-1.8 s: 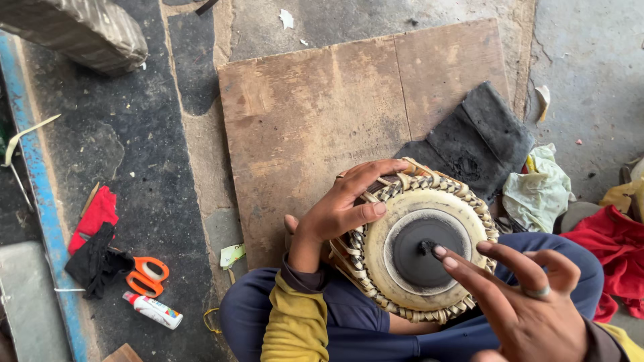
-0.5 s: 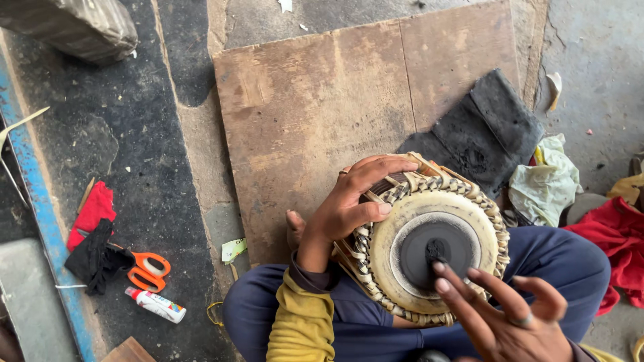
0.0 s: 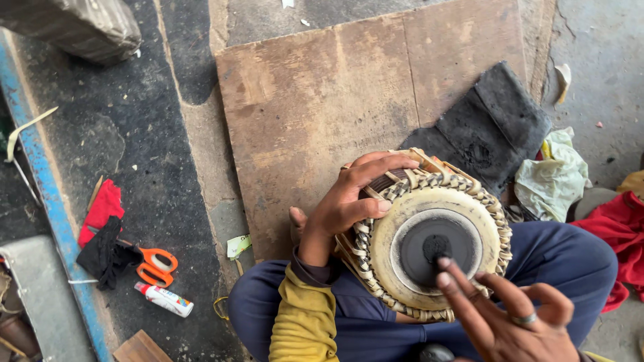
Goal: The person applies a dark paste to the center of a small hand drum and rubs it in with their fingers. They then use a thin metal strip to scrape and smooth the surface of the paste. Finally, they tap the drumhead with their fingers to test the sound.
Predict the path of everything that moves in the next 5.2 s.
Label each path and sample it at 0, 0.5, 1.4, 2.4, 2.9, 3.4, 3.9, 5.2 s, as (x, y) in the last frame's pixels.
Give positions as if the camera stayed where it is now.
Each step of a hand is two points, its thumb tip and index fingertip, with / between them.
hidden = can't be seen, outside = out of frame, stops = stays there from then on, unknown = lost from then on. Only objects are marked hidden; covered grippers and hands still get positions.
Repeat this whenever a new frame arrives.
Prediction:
right hand: (445, 327)/(451, 268) (439, 329)/(454, 252) (433, 356)/(437, 272) (441, 339)/(456, 249) (422, 349)/(433, 257) (431, 355)/(440, 273) (436, 361)/(454, 267) outside/(435, 274)

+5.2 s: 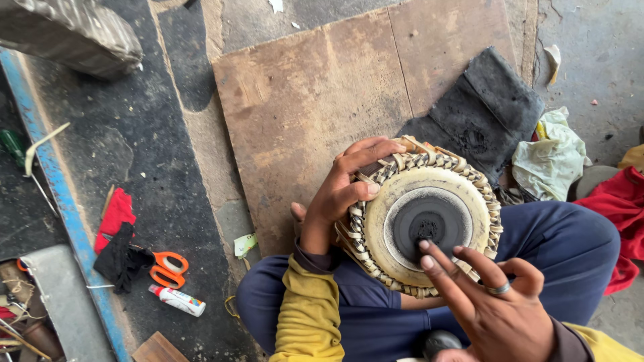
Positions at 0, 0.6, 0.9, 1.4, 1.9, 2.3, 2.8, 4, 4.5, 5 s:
right hand: (426, 356)/(432, 257) (440, 341)/(452, 247) (424, 344)/(427, 250) (430, 331)/(448, 248) (410, 324)/(423, 234) (455, 297)/(439, 251) (417, 301)/(430, 225) (432, 330)/(446, 235) (438, 316)/(438, 227) (444, 324)/(439, 239)

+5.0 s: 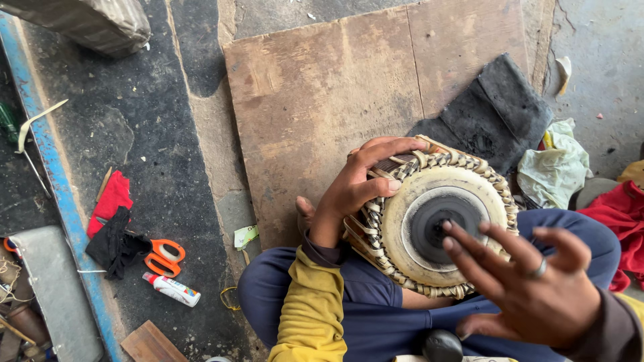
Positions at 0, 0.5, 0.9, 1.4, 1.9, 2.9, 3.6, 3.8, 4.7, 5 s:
right hand: (454, 325)/(452, 240) (470, 343)/(461, 247) (435, 323)/(440, 235) (437, 351)/(438, 254) (439, 335)/(467, 239) (434, 347)/(454, 254) (419, 304)/(449, 225) (431, 347)/(463, 250) (429, 295)/(442, 231) (431, 288)/(452, 223)

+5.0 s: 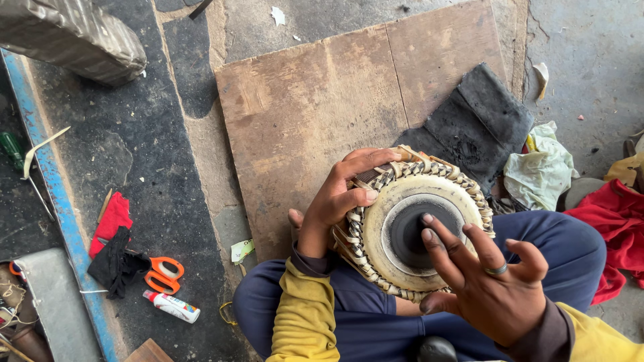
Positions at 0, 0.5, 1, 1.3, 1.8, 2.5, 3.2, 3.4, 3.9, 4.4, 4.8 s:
right hand: (416, 293)/(432, 228) (439, 308)/(445, 250) (423, 335)/(420, 264) (406, 343)/(411, 258) (405, 320)/(424, 233) (406, 352)/(419, 260) (411, 314)/(431, 233) (416, 310)/(437, 232) (426, 349)/(443, 257) (406, 351)/(416, 259) (406, 314)/(427, 233)

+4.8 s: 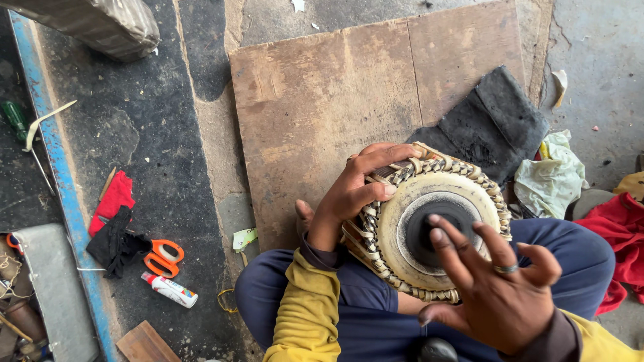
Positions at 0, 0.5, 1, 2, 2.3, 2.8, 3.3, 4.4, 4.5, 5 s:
right hand: (415, 306)/(441, 227) (428, 359)/(442, 260) (418, 349)/(432, 248) (424, 334)/(429, 251) (420, 315)/(434, 236) (438, 348)/(441, 261) (418, 323)/(427, 244) (418, 322)/(428, 241) (420, 310)/(436, 236) (436, 345)/(440, 261)

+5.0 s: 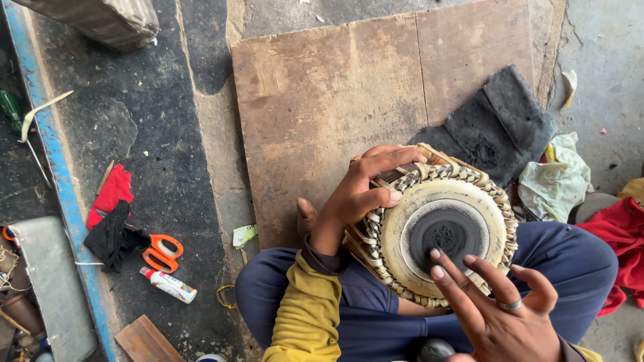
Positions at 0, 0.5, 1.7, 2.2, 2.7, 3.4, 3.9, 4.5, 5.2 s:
left hand: (389, 201)/(416, 157) (390, 203)/(415, 156) (401, 201)/(429, 157) (396, 205)/(430, 162) (397, 202)/(430, 163) (395, 202)/(430, 164) (395, 200)/(428, 162) (397, 202)/(428, 164) (384, 192)/(378, 178)
right hand: (437, 351)/(444, 265) (430, 305)/(454, 233) (457, 332)/(451, 268) (419, 316)/(437, 243) (436, 314)/(442, 267) (430, 309)/(440, 241) (437, 315)/(444, 263) (437, 314)/(446, 234) (503, 258)/(553, 199)

